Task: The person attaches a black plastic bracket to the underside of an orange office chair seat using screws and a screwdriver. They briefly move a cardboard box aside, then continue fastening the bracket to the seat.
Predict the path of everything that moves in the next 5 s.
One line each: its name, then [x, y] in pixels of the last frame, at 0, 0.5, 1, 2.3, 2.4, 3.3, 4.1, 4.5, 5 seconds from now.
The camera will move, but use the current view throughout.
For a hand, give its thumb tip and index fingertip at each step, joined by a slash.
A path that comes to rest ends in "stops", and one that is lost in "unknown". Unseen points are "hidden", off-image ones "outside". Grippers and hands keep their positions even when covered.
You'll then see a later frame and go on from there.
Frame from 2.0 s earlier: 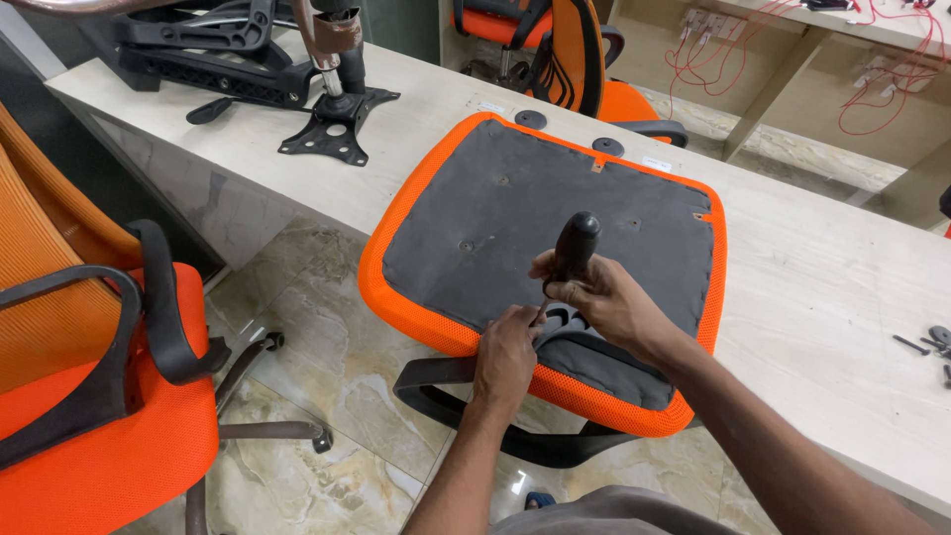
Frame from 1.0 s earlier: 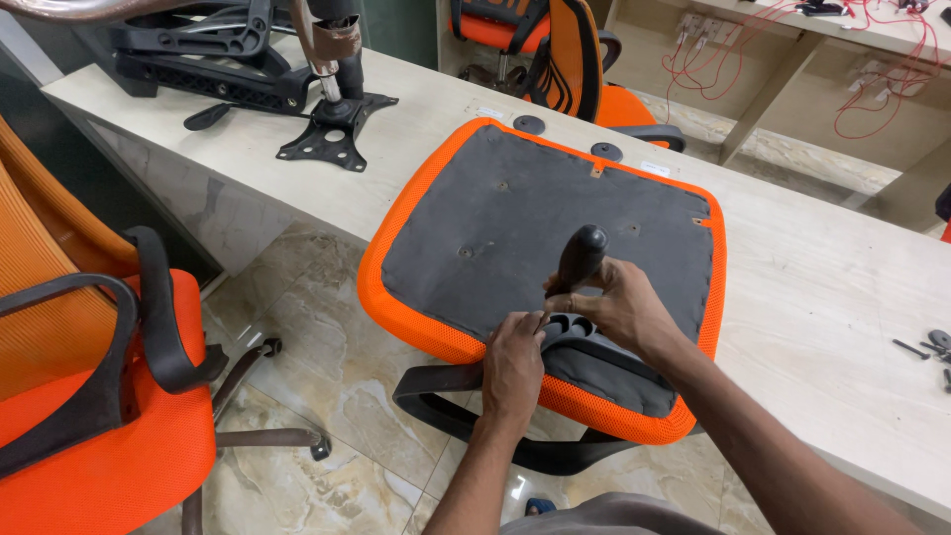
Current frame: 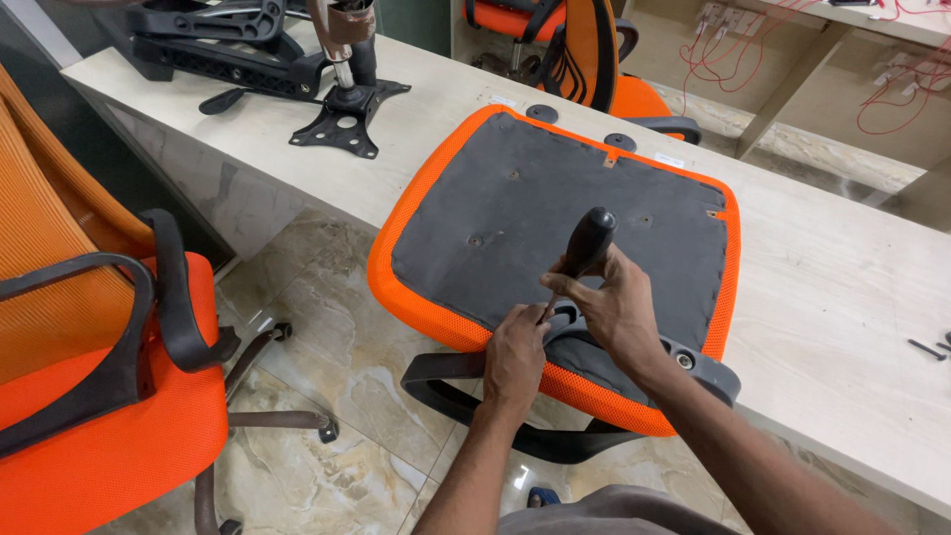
black-handled screwdriver: [580, 256] [560, 255] [573, 247] [560, 249] [560, 250] [563, 250] [547, 252] [564, 254] [548, 247]
left hand: [544, 322]/[548, 308] [548, 324]/[546, 314] [550, 319]/[548, 310] [536, 321]/[543, 304] [534, 320]/[543, 307] [543, 319]/[540, 307] [556, 361]/[529, 300] [549, 360]/[526, 301] [541, 351]/[532, 305]
right hand: [550, 282]/[561, 269] [541, 288]/[552, 271] [552, 281]/[550, 267] [545, 284]/[543, 272] [545, 287]/[538, 274] [543, 288]/[536, 275] [540, 290]/[523, 273] [546, 286]/[535, 279] [537, 284]/[527, 273]

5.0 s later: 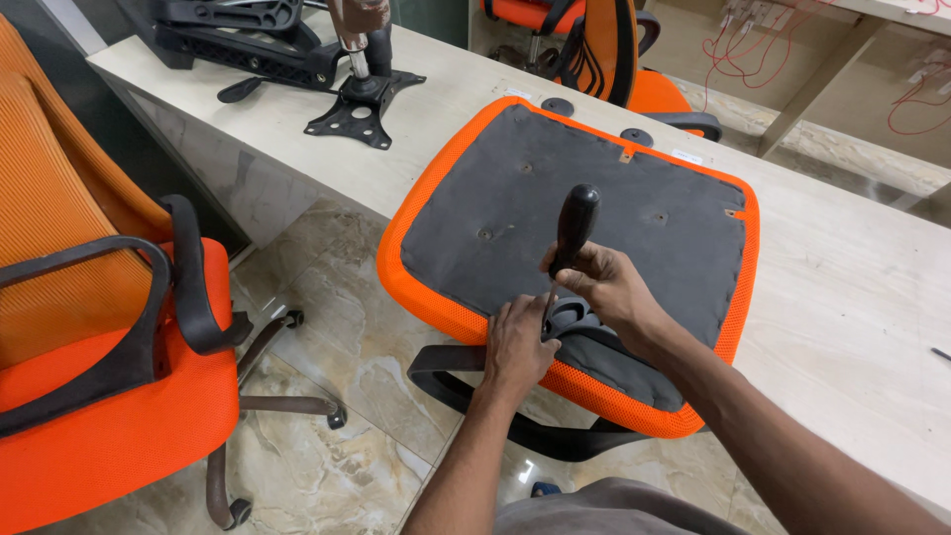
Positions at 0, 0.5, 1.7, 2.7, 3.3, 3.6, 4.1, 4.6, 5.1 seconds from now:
black-handled screwdriver: [569, 238] [589, 239] [569, 250] [547, 255] [543, 260] [580, 237] [556, 236] [579, 250] [561, 239]
right hand: [556, 275]/[546, 265] [560, 275]/[553, 265] [551, 281]/[543, 273] [546, 286]/[532, 278] [546, 291]/[530, 278] [564, 275]/[557, 263] [556, 267]/[539, 249] [564, 278]/[556, 263] [547, 275]/[542, 267]

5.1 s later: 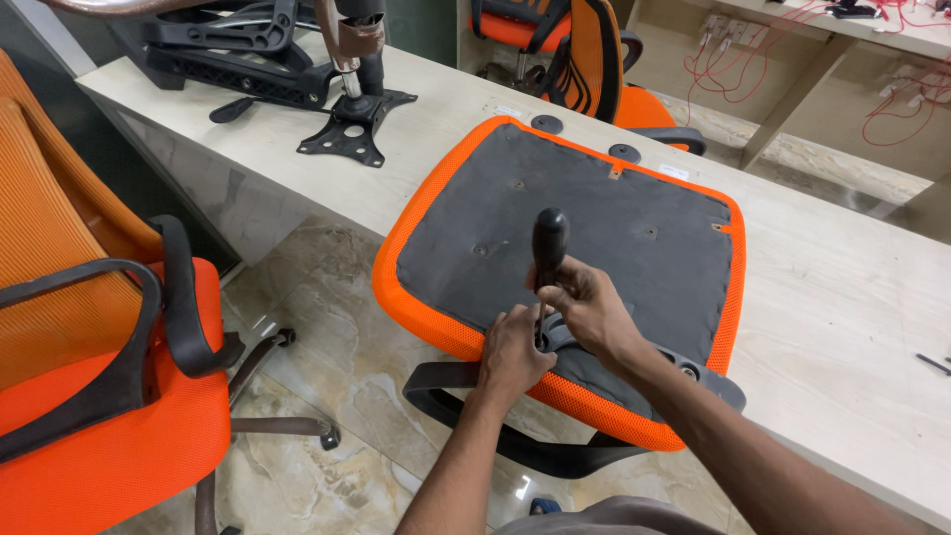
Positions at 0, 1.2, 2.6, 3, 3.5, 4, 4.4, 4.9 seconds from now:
black-handled screwdriver: [547, 257] [552, 252] [551, 271] [538, 261] [553, 267] [742, 289] [858, 334] [822, 322]
left hand: [549, 354]/[547, 308] [545, 356]/[546, 311] [548, 360]/[541, 326] [546, 355]/[543, 318] [546, 357]/[539, 326] [636, 378]/[630, 327] [696, 413]/[691, 365] [694, 413]/[693, 366]
right hand: [535, 292]/[530, 285] [545, 288]/[534, 278] [536, 307]/[534, 300] [535, 294]/[521, 280] [536, 294]/[532, 289] [718, 292]/[718, 282] [830, 304]/[834, 340] [784, 301]/[789, 326]

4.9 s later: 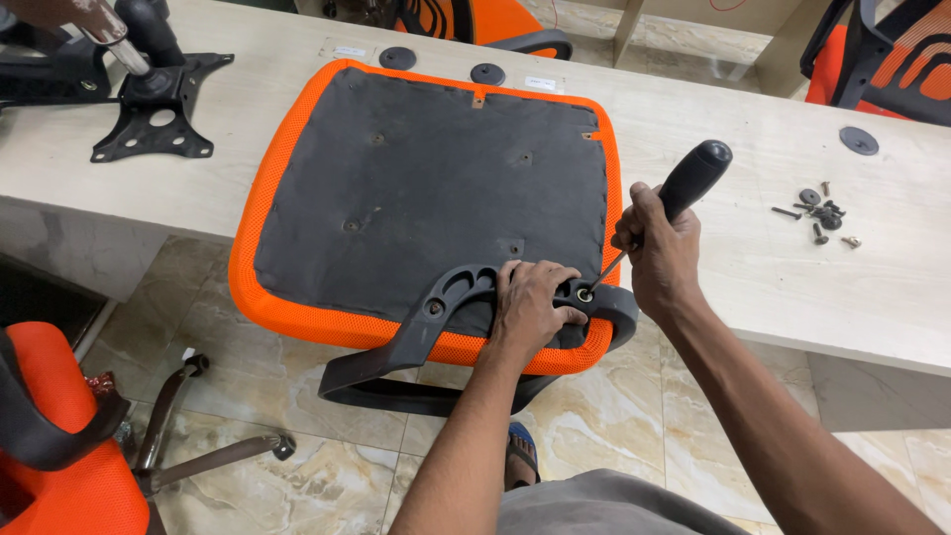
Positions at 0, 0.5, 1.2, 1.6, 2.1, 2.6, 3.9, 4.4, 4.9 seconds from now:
black-handled screwdriver: [669, 202] [662, 206] [623, 200] [630, 198] [649, 206] [643, 210] [630, 205] [650, 224] [652, 206]
left hand: [587, 318]/[577, 274] [588, 318]/[576, 273] [593, 274]/[598, 265] [599, 277]/[602, 270] [598, 282]/[602, 276] [614, 321]/[592, 277] [611, 317]/[592, 272] stops
right hand: [633, 191]/[644, 213] [625, 192]/[632, 216] [611, 220]/[608, 184] [621, 219]/[609, 180] [645, 173]/[621, 160] [651, 121]/[642, 159] [637, 132]/[630, 186] [638, 180]/[659, 214] [669, 133]/[660, 175]

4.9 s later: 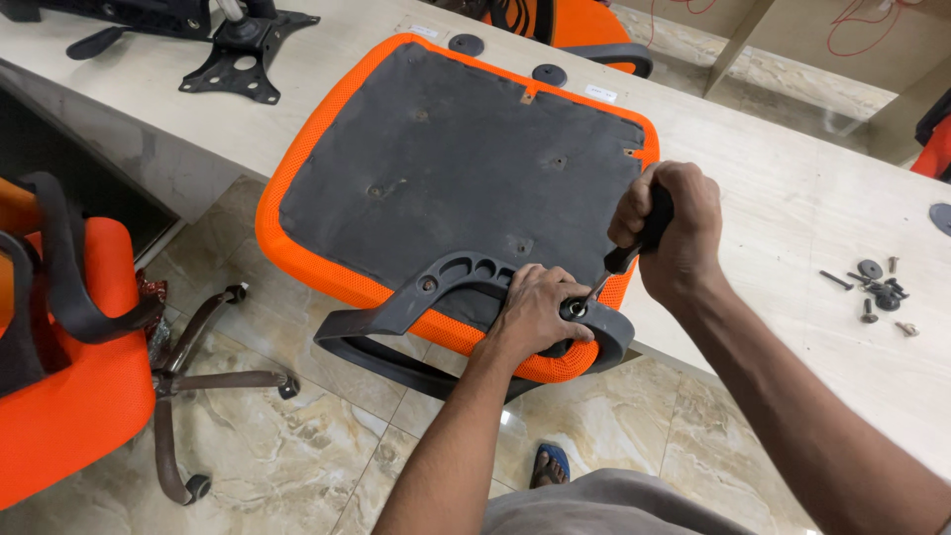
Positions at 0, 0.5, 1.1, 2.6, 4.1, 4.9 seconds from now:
black-handled screwdriver: [635, 238] [610, 252] [612, 292] [622, 245] [616, 248] [659, 250]
left hand: [593, 341]/[588, 291] [590, 343]/[586, 296] [597, 342]/[574, 307] [589, 341]/[589, 297] stops
right hand: [666, 167]/[649, 208] [625, 190]/[625, 240] [599, 265]/[624, 303] [640, 190]/[624, 226] [626, 196]/[622, 243] [696, 185]/[685, 235]

